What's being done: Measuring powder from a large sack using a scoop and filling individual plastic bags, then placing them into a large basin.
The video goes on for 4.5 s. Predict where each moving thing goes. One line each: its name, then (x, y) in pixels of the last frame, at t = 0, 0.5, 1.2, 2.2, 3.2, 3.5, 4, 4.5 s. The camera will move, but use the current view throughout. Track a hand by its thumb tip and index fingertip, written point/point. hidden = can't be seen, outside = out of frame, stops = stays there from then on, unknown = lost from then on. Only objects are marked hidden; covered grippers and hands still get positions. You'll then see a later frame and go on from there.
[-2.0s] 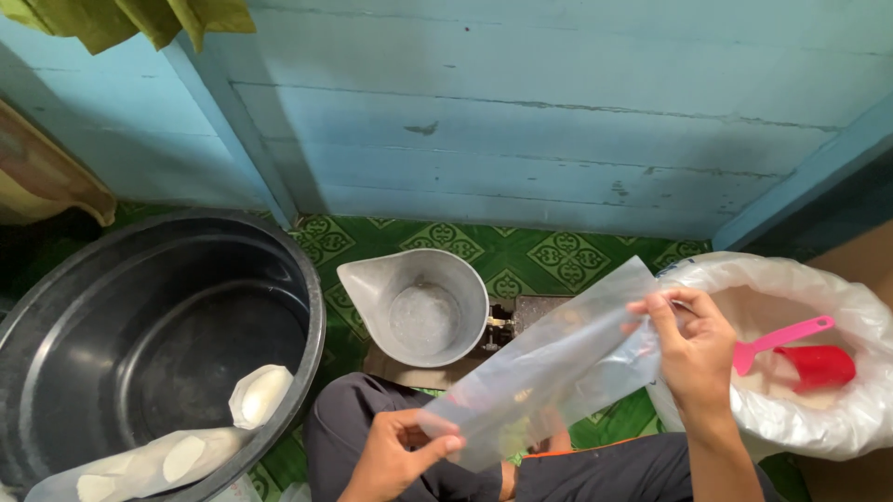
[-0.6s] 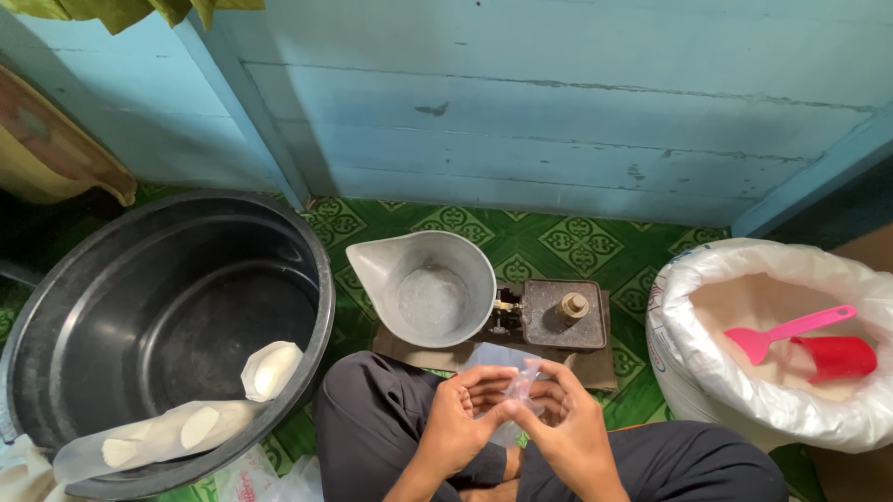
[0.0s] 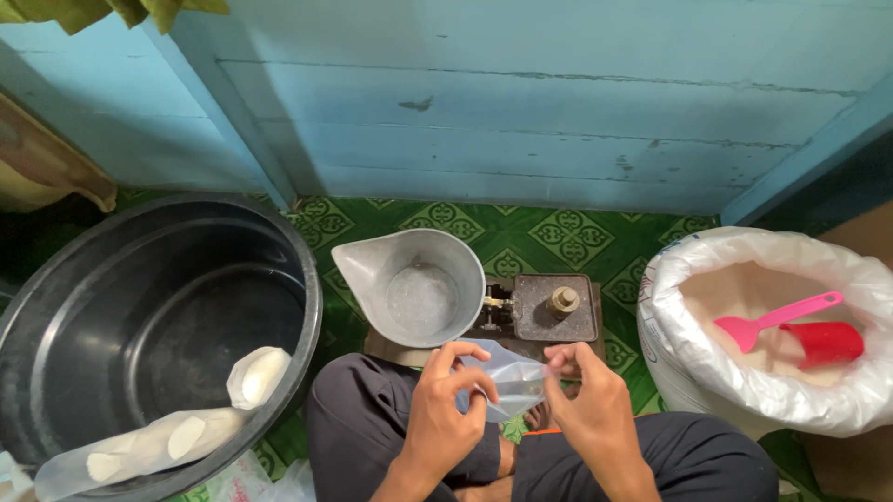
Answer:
clear plastic bag: (502, 379) (530, 382) (642, 397) (659, 369) (660, 356) (692, 323) (712, 310) (714, 311)
pink plastic scoop: (772, 319) (772, 319) (772, 319) (743, 302) (726, 319) (765, 321) (785, 328) (806, 329)
left hand: (470, 392)/(491, 404) (503, 396)/(528, 366) (609, 401)/(641, 364) (634, 372)/(658, 340) (634, 360)/(661, 325) (671, 325)/(693, 292) (708, 299)/(716, 269) (718, 301)/(722, 270)
right hand: (551, 375)/(550, 373) (550, 389)/(552, 361) (690, 372)/(686, 355) (778, 350)/(749, 319) (760, 342)/(731, 329) (795, 351)/(773, 336) (816, 357)/(798, 348) (829, 353)/(816, 347)

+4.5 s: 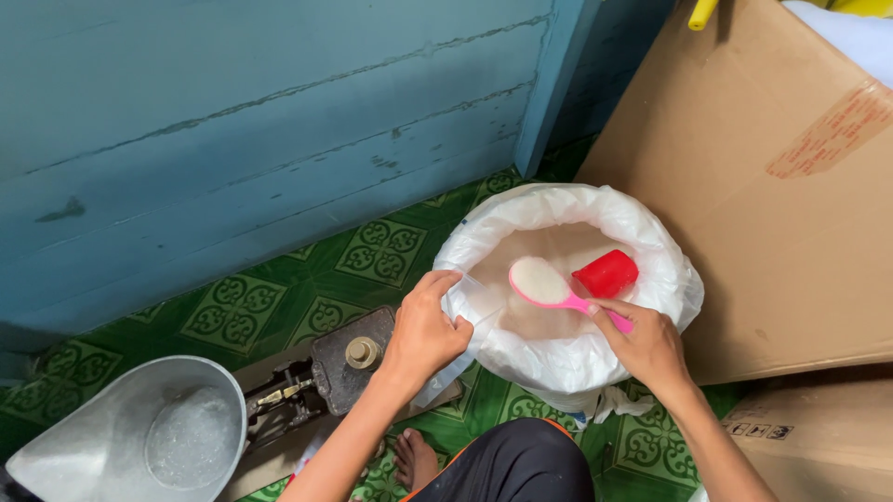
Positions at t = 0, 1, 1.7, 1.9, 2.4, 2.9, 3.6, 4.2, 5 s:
clear plastic bag: (463, 332) (459, 353) (442, 370) (427, 375) (424, 359) (451, 335) (454, 332) (458, 326) (471, 314)
pink plastic scoop: (565, 297) (539, 301) (480, 327) (459, 349) (463, 341) (564, 299) (514, 282) (528, 292) (553, 299)
left hand: (459, 323)/(460, 279) (480, 329)/(477, 279) (446, 355)/(446, 296) (431, 366)/(433, 306) (431, 371)/(434, 312) (442, 354)/(439, 298) (445, 366)/(447, 309) (451, 354)/(451, 300) (467, 344)/(459, 285)
right hand: (594, 310)/(587, 303) (569, 298)/(565, 290) (492, 318)/(517, 314) (479, 325)/(493, 320) (493, 324)/(515, 319) (605, 306)/(607, 327) (543, 313)/(524, 286) (555, 308)/(541, 294) (580, 312)/(573, 305)

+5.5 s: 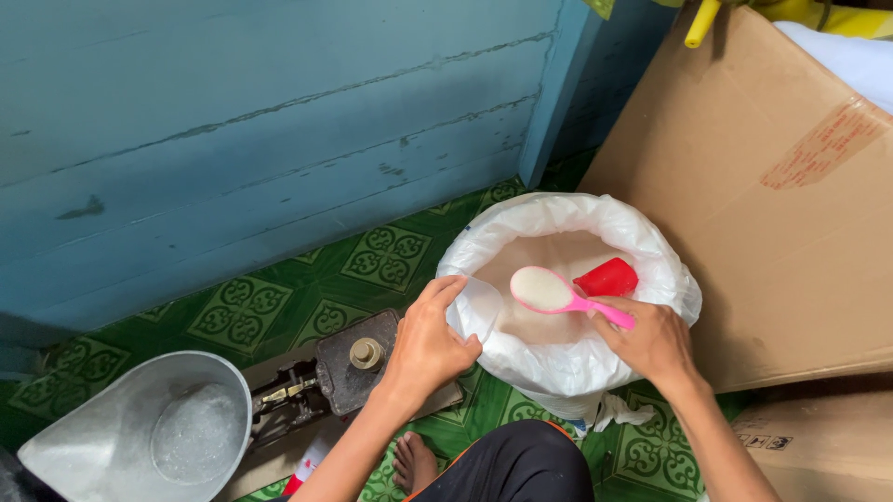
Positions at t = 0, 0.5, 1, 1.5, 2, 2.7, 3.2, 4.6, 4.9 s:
clear plastic bag: (474, 314) (472, 320) (472, 324) (473, 322) (454, 314) (449, 329) (451, 324) (460, 320) (462, 319)
pink plastic scoop: (567, 298) (565, 296) (537, 306) (511, 302) (464, 310) (517, 302) (555, 306) (525, 306) (535, 306)
left hand: (474, 344)/(466, 284) (476, 343)/(467, 280) (482, 350)/(482, 282) (483, 348)/(478, 282) (472, 338)/(459, 279) (454, 351)/(443, 290) (449, 357)/(439, 297) (462, 353)/(451, 290) (463, 351)/(452, 289)
right hand: (601, 317)/(594, 304) (602, 307)/(598, 287) (570, 302)/(564, 298) (533, 301)/(541, 298) (505, 322)/(501, 328) (556, 304)/(553, 310) (580, 338)/(576, 326) (563, 326)/(556, 325) (566, 323)/(561, 316)

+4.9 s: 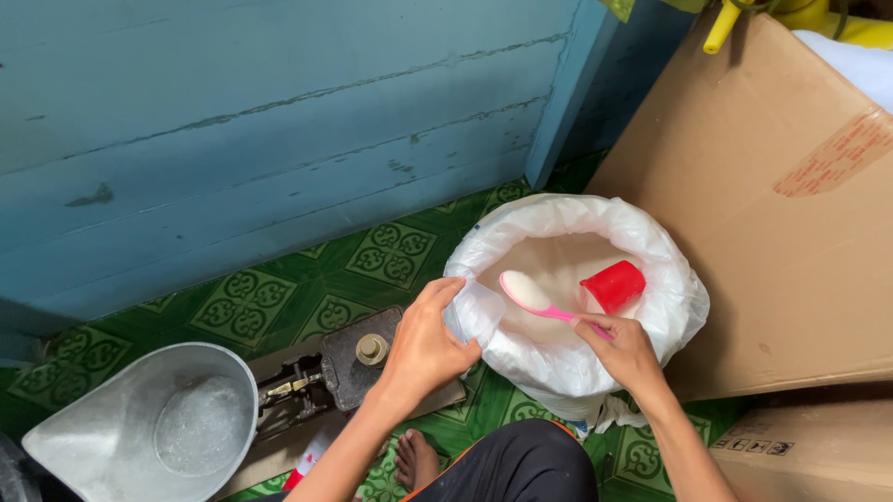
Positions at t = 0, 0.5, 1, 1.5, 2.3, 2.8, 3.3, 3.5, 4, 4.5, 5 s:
clear plastic bag: (476, 315) (475, 312) (471, 317) (475, 319) (465, 320) (433, 316) (252, 373) (120, 426) (46, 459) (145, 423) (159, 421)
pink plastic scoop: (546, 305) (572, 297) (553, 300) (493, 321) (581, 305) (584, 307) stops
left hand: (476, 347)/(466, 286) (478, 341)/(467, 281) (484, 340)/(473, 278) (483, 342)/(474, 283) (468, 345)/(459, 287) (425, 346)/(422, 266) (205, 420)/(229, 299) (29, 473)/(71, 333) outside/(17, 385) (73, 467)/(143, 372) (93, 464)/(132, 375)
right hand: (576, 323)/(571, 316) (598, 324)/(594, 308) (591, 306)/(581, 291) (522, 323)/(528, 318) (601, 311)/(619, 316) (550, 313)/(556, 311) (277, 333)/(291, 283) (174, 353)/(157, 329) (104, 396)/(103, 363) (210, 387)/(211, 357) (213, 394)/(225, 361)

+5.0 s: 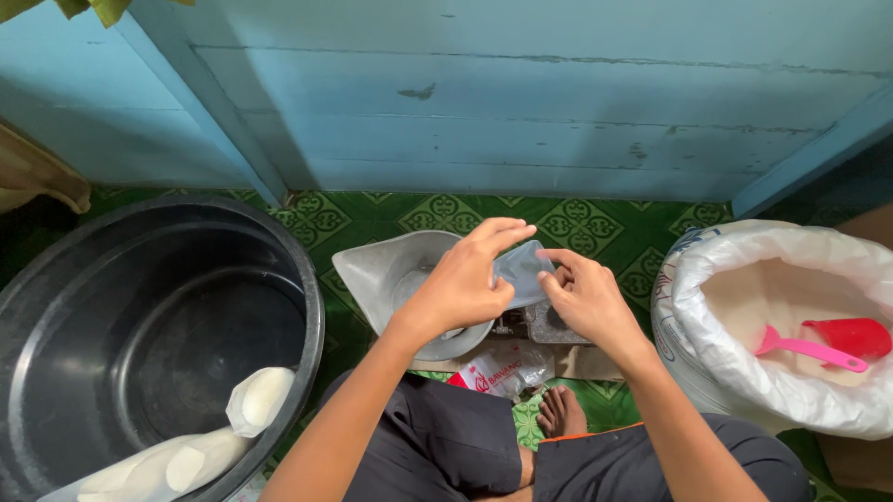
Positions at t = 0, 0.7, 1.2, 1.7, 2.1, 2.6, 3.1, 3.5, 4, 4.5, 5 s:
clear plastic bag: (512, 282) (497, 285) (504, 286) (488, 292) (483, 284) (492, 272) (499, 305) (496, 305) (497, 283) (495, 274) (516, 261)
left hand: (497, 291)/(532, 238) (485, 311)/(480, 294) (520, 329)/(527, 328) (420, 276)/(421, 247) (458, 332)/(440, 305) (455, 327)/(446, 307) (440, 328)/(445, 307) (442, 320)/(445, 303) (442, 334)/(447, 284) (447, 319)/(446, 276) (483, 281)/(529, 262)
right hand: (546, 279)/(541, 258) (501, 268)/(493, 246) (522, 244)/(511, 247) (515, 258)/(515, 225) (489, 304)/(498, 304) (505, 283)/(511, 282) (515, 325)/(522, 310) (524, 299)/(513, 254) (513, 232)/(498, 230) (531, 243)/(527, 213) (539, 284)/(532, 284)

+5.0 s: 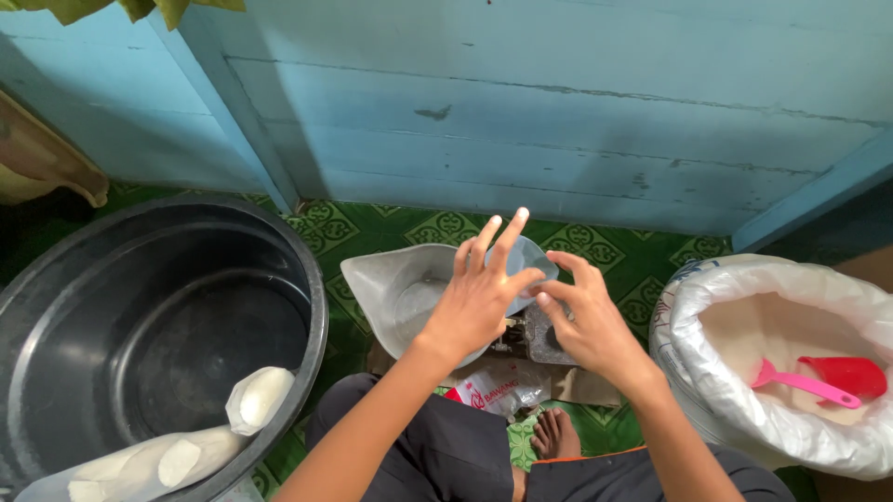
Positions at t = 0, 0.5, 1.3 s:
clear plastic bag: (519, 276) (515, 276) (494, 296)
left hand: (487, 291)/(533, 275) (496, 298)/(509, 286) outside
right hand: (541, 297)/(535, 297) (548, 325)/(543, 292) (532, 499)/(532, 470)

